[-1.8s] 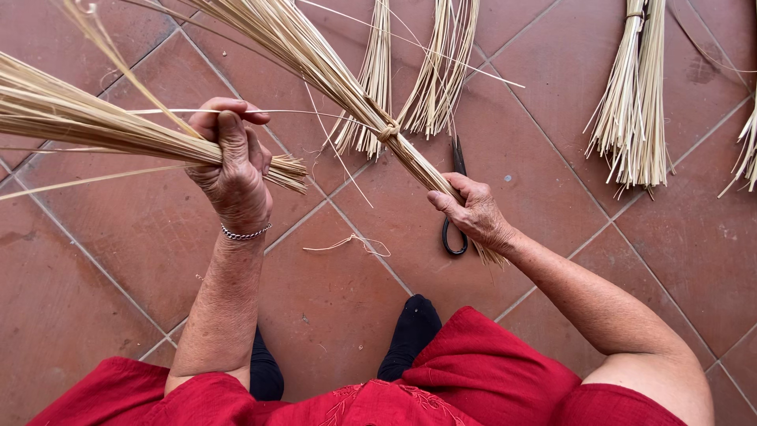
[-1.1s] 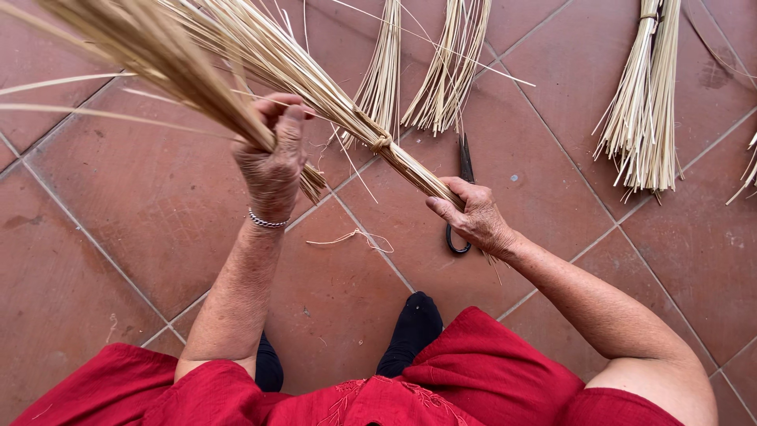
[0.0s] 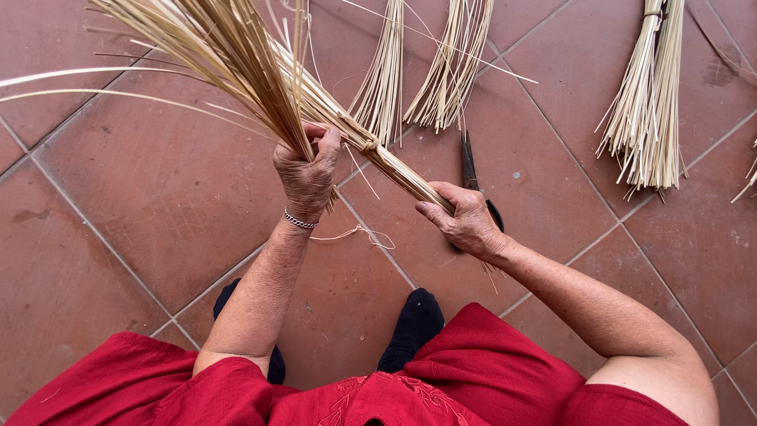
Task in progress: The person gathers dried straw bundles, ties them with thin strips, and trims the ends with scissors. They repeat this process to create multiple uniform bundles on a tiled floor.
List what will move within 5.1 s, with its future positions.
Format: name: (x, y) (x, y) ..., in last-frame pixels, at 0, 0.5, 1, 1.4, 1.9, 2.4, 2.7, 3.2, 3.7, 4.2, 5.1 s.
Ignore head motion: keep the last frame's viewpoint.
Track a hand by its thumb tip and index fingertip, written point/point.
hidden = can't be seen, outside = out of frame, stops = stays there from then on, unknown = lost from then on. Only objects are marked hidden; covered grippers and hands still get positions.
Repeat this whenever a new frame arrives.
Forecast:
untied straw bundle: (263, 89) (288, 105) (282, 118) (298, 124) (302, 130) (388, 155) (400, 165) (425, 186) (333, 158) (278, 155) (281, 172)
tied straw bundle: (337, 121) (344, 124) (346, 133) (351, 138) (352, 142) (423, 143) (433, 151) (459, 122) (445, 72) (592, 51) (596, 43)
left hand: (332, 132)/(330, 134) (333, 126)/(336, 129) (316, 117)/(318, 125) (328, 125)/(327, 133) (332, 119)/(330, 128) (420, 196)/(418, 197) (421, 212)/(420, 217) (436, 268)/(434, 270) (384, 207)/(384, 219) (323, 185)/(330, 196) (318, 194)/(328, 205)
right hand: (420, 207)/(420, 189) (417, 203)/(408, 196) (408, 232)/(403, 196) (411, 222)/(399, 202) (413, 217)/(399, 203) (433, 174)/(421, 157) (435, 165)/(424, 148) (441, 155)/(433, 149) (449, 153)/(448, 140) (570, 82)/(574, 62) (441, 75)/(463, 63)

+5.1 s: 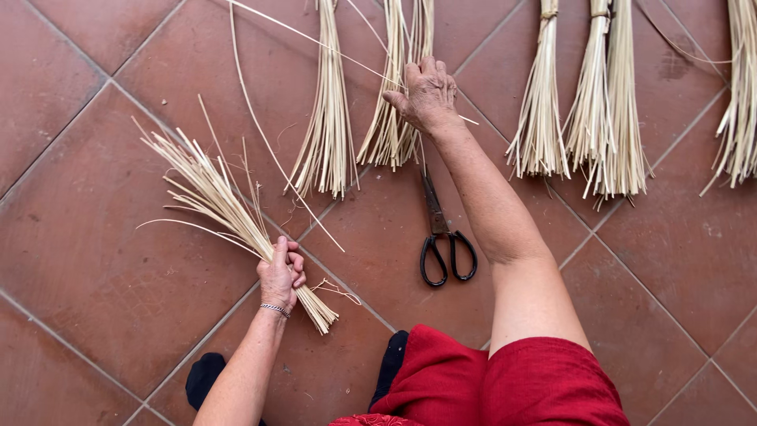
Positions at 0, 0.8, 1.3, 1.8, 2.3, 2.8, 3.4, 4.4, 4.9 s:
untied straw bundle: (237, 221) (247, 216) (241, 214) (241, 217) (245, 215) (260, 210) (303, 203) (314, 208) (288, 213)
long thin straw strip: (349, 58) (271, 108) (240, 118) (410, 58) hidden hidden hidden hidden hidden
long thin straw strip: (258, 122) (258, 122) (234, 119) (409, 59) hidden hidden hidden hidden hidden
left hand: (280, 238)/(293, 247) (286, 231)/(298, 241) (286, 231)/(296, 240) (284, 232)/(295, 242) (283, 229)/(296, 239) (288, 230)/(310, 238) (326, 244)/(343, 241) (337, 243)/(347, 256) (320, 236)/(334, 236)
right hand: (390, 98)/(411, 84) (311, 149)/(316, 148) (278, 159)/(281, 158) (410, 72)/(409, 69) (410, 71)/(421, 53) (333, 128)/(336, 123) (388, 97)/(385, 116) (392, 174)/(384, 156) (376, 203)/(388, 208)

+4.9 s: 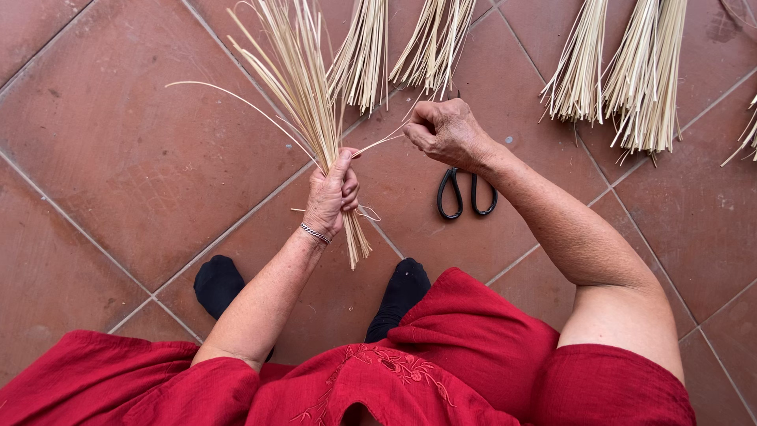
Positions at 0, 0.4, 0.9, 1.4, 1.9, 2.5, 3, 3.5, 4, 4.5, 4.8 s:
untied straw bundle: (317, 124) (316, 134) (288, 126) (296, 120) (297, 115) (307, 118) (296, 116) (300, 112) (294, 113) (303, 115) (302, 114)
black-handled scissors: (465, 172) (465, 172) (461, 157) (463, 152) (413, 160) (398, 163) (398, 155) (397, 149) (398, 149) (396, 156) (393, 158)
left hand: (346, 152)/(359, 157) (350, 160)/(355, 162) (332, 144)/(334, 146) (329, 140)/(343, 149) (328, 135)/(343, 139) (335, 141)/(348, 140) (322, 137)/(335, 133) (328, 141)/(336, 136) (323, 141)/(329, 134) (328, 145)/(333, 136) (328, 147)/(333, 136)
right hand: (407, 127)/(418, 134) (421, 104)/(425, 113) (465, 180)/(479, 163) (464, 181)/(480, 158) (435, 165)/(409, 167) (405, 179)/(397, 164) (407, 168)/(393, 167) (419, 141)/(382, 160) (423, 142)/(388, 161) (416, 144)/(386, 170) (407, 150)/(383, 171)

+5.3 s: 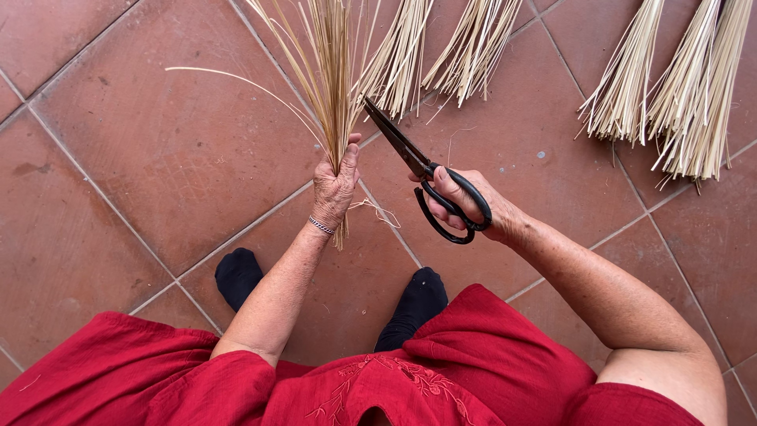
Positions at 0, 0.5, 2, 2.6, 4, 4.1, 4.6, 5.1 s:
untied straw bundle: (335, 118) (336, 118) (332, 113) (305, 115) (299, 115) (301, 114) (295, 114) (306, 114)
black-handled scissors: (425, 169) (423, 174) (425, 168) (420, 172) (425, 167) (424, 167) (417, 166) (451, 131)
left hand: (355, 149)/(363, 141) (356, 150)/(360, 138) (349, 147)/(348, 131) (336, 137)/(343, 138) (335, 138)/(344, 138) (336, 137)/(345, 138) (332, 134)/(344, 136) (341, 137)/(351, 143)
right hand: (437, 166)/(414, 180) (434, 172)/(414, 185) (441, 161)/(413, 182) (435, 168)/(414, 187) (447, 161)/(413, 180) (446, 163)/(410, 179) (455, 171)/(397, 177) (472, 147)/(433, 151)

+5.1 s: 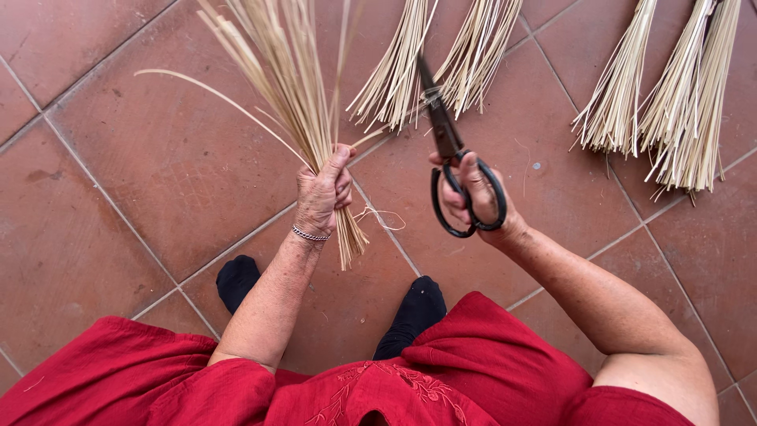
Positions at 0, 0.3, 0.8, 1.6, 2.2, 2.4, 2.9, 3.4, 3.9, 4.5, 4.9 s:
untied straw bundle: (310, 128) (332, 124) (341, 116) (344, 112) (367, 117) (378, 116) (373, 120) (371, 122) (362, 121) (363, 128) (361, 122)
black-handled scissors: (450, 144) (507, 96) (474, 120) (490, 98) (504, 74) (505, 72) (515, 80) (471, 109) (488, 102) (487, 95) (476, 110)
left hand: (343, 150)/(353, 156) (356, 156)/(369, 164) (360, 158)/(368, 162) (355, 168)/(361, 170) (364, 170)/(364, 170) (363, 173)/(362, 169) (360, 167)/(356, 164) (349, 157)/(345, 150) (350, 157)/(345, 150) (345, 156)/(339, 147) (345, 154)/(339, 147)
right hand: (470, 159)/(432, 163) (512, 135)/(486, 95) (470, 145)/(476, 119) (495, 122)/(491, 94) (502, 126)/(513, 64) (495, 124)/(512, 65) (506, 127)/(514, 73) (514, 122)/(443, 120) (485, 146)/(488, 95) (469, 144)/(504, 93) (465, 162)/(492, 99)

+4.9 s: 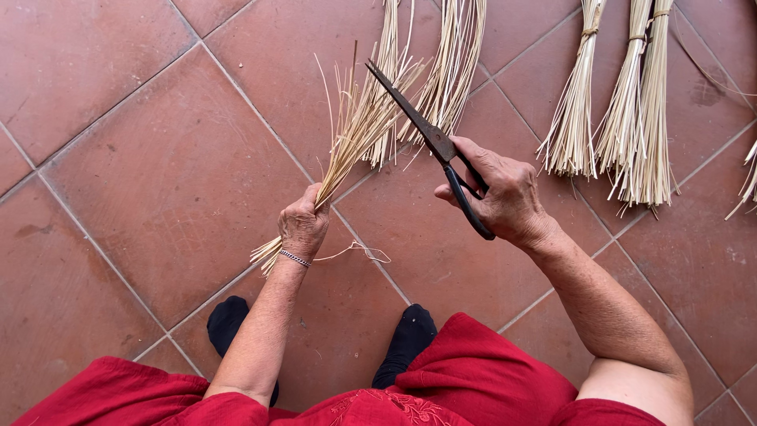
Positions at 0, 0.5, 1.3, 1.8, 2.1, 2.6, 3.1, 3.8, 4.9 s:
untied straw bundle: (343, 162) (340, 163) (337, 159) (316, 154) (320, 150) (333, 157) (346, 156) (359, 162) (310, 162)
black-handled scissors: (441, 147) (451, 143) (435, 178) (435, 172) (435, 171) (426, 172) (434, 151) (447, 139) (428, 223)
left hand: (330, 192)/(323, 186) (328, 192)/(321, 184) (336, 193)/(328, 185) (321, 181)/(334, 195) (322, 182)/(333, 195) (329, 183)/(346, 203) (339, 190)/(348, 200) (348, 199)/(343, 191) (320, 180)/(323, 186)
right hand: (435, 192)/(454, 137) (439, 192)/(460, 133) (442, 211)/(437, 175) (444, 195)/(436, 166) (435, 198)/(438, 161) (429, 213)/(434, 164) (431, 195)/(445, 142) (437, 174)/(451, 134) (439, 243)/(439, 213)

